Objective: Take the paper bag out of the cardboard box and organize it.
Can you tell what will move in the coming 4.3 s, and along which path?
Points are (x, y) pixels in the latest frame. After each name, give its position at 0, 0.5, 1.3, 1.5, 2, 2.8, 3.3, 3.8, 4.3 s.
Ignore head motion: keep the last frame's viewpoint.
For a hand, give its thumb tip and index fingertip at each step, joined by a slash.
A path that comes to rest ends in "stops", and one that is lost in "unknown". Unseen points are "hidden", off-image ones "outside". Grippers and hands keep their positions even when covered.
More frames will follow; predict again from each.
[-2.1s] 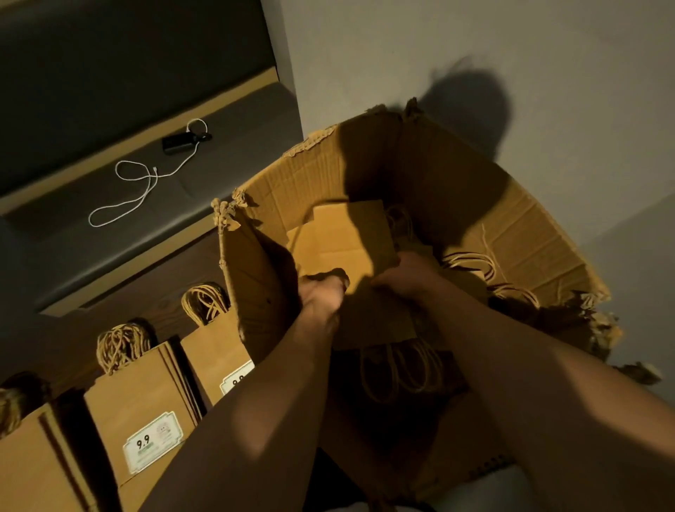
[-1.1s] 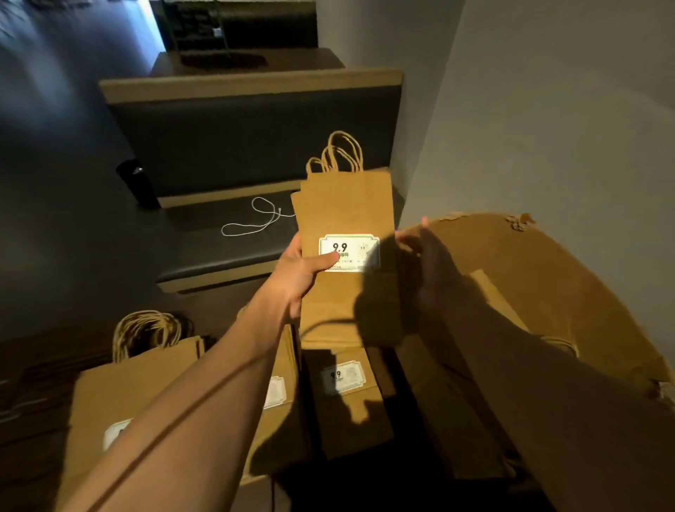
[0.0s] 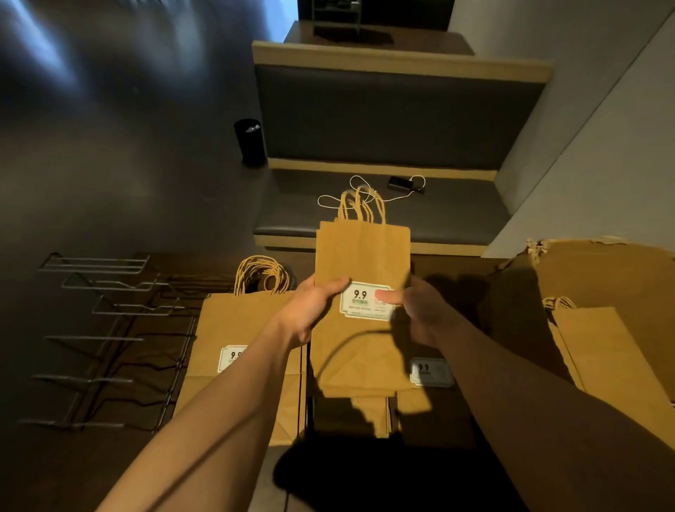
bunch of small brown paper bags: (362, 306) (355, 307) (361, 295) (363, 309) (354, 361) (357, 363) stops
bunch of small brown paper bags: hidden hidden hidden hidden hidden hidden (640, 374) (640, 374) (597, 364)
left hand: (347, 284)/(348, 280) (345, 317)/(336, 300) (339, 305)/(341, 293) (340, 308)/(341, 302) (345, 368)/(330, 358) (345, 361)/(332, 362) (504, 275)/(510, 276) (604, 339)/(573, 334) (536, 349)/(510, 347)
right hand: (376, 299)/(370, 282) (377, 308)/(371, 294) (377, 322)/(383, 298) (386, 332)/(390, 305) (382, 372)/(389, 352) (379, 361)/(388, 355) (509, 270)/(497, 266) (633, 343)/(630, 339) (604, 361)/(641, 358)

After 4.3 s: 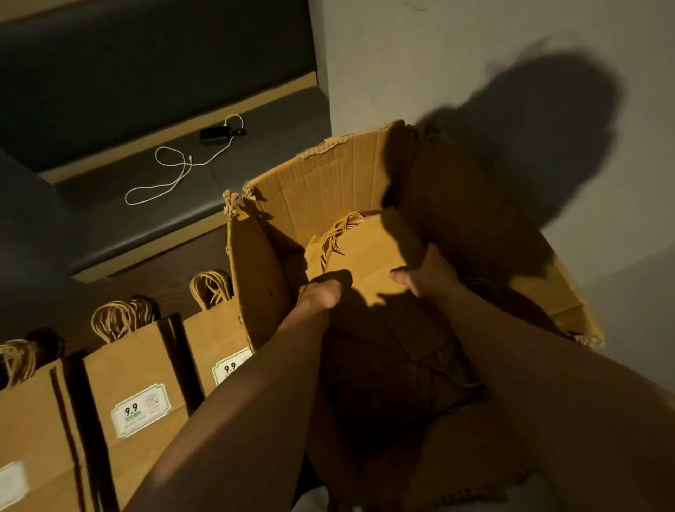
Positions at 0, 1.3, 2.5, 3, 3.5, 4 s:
bunch of small brown paper bags: (380, 280) (301, 198) outside (15, 358) (66, 382) (32, 325)
left hand: (335, 286)/(321, 291) (274, 209)/(249, 210) (5, 360)/(24, 344) (15, 369)/(5, 349) (60, 395)/(37, 371) (90, 410)/(83, 339)
right hand: (387, 273)/(427, 246) (376, 192)/(424, 216) (52, 333)/(71, 314) (72, 370)/(72, 346) (72, 375)/(113, 345) (59, 338)/(58, 328)

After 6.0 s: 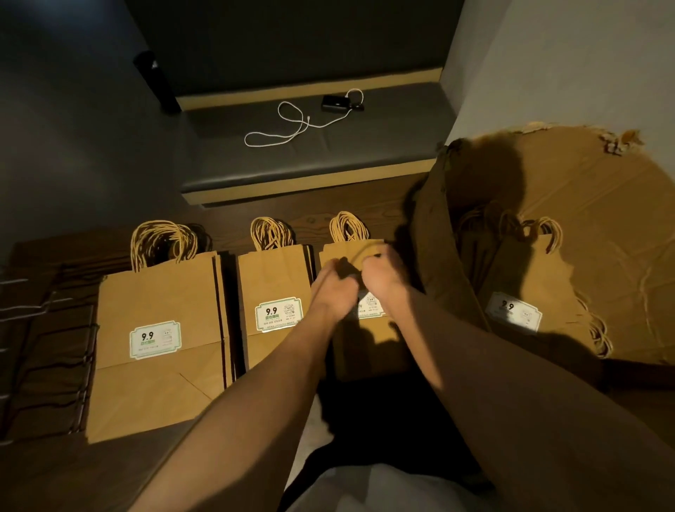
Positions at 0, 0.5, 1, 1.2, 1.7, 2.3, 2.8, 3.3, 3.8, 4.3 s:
bunch of small brown paper bags: (364, 306) (378, 292) stops
bunch of small brown paper bags: (522, 306) (522, 306) (522, 306) (527, 306) (523, 301) (591, 233) (494, 134) (278, 209) (214, 284) (221, 290)
left hand: (358, 278)/(353, 269) (446, 163)/(460, 155) (513, 259)/(495, 263) (516, 269)/(482, 274) (493, 270)/(487, 280) (563, 193)/(555, 181) (444, 138)/(439, 109) (236, 165)/(253, 158) (179, 258)/(178, 250) (205, 268)/(210, 264)
right hand: (372, 259)/(373, 250) (466, 163)/(453, 158) (566, 279)/(561, 281) (551, 292)/(561, 296) (534, 281)/(557, 288) (584, 203)/(595, 189) (497, 100)/(509, 75) (315, 164)/(318, 151) (288, 234)/(292, 221) (284, 249)/(285, 236)

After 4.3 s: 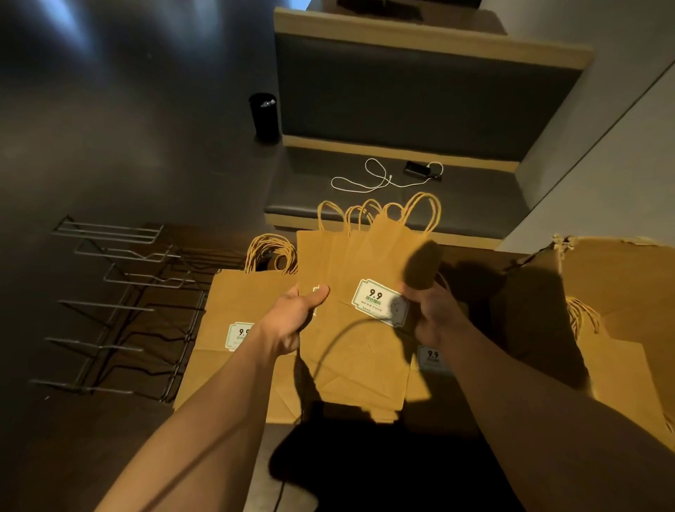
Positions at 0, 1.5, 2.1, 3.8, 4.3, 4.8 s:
bunch of small brown paper bags: (361, 311) (373, 290) (446, 344) (450, 357) stops
bunch of large brown paper bags: hidden (616, 408) (616, 408) (616, 408) (616, 408) (596, 405)
left hand: (332, 288)/(331, 286) (361, 308)/(349, 287) (436, 344)/(415, 323) (621, 270)/(636, 277) (597, 356)/(548, 344) (553, 373)/(506, 344)
right hand: (399, 290)/(397, 279) (395, 296)/(395, 286) (468, 338)/(475, 323) unknown

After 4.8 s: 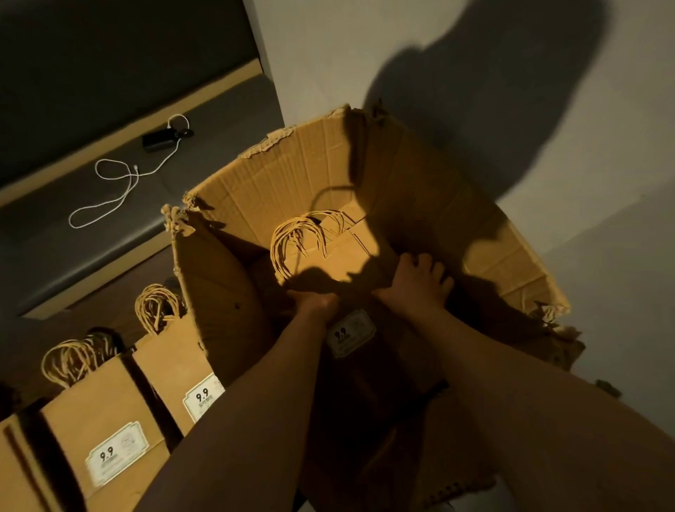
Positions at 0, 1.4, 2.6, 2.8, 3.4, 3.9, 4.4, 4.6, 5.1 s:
bunch of large brown paper bags: (353, 322) (345, 330) (195, 210) (11, 235) outside outside outside outside outside
left hand: (334, 298)/(291, 297) (319, 306)/(276, 293) (147, 242)/(115, 216) outside outside outside outside outside outside
right hand: (376, 287)/(408, 253) (362, 298)/(376, 264) (257, 109)/(300, 91) (115, 181)/(157, 144) (48, 399)/(79, 363) outside/(12, 455) outside/(38, 494) outside/(40, 474) outside/(44, 471)

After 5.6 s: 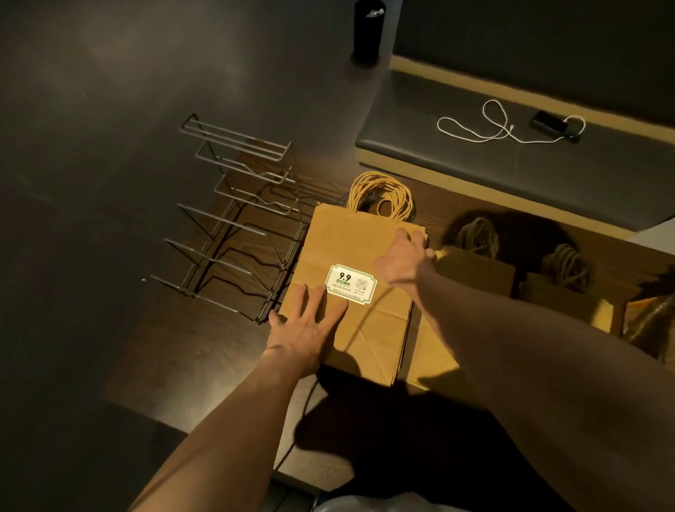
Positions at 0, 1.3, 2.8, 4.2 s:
bunch of large brown paper bags: (353, 290) (351, 271) stops
left hand: (312, 360)/(343, 297) (429, 269)/(421, 262) outside/(661, 408) outside
right hand: (382, 260)/(400, 228) (464, 233)/(462, 228) outside outside

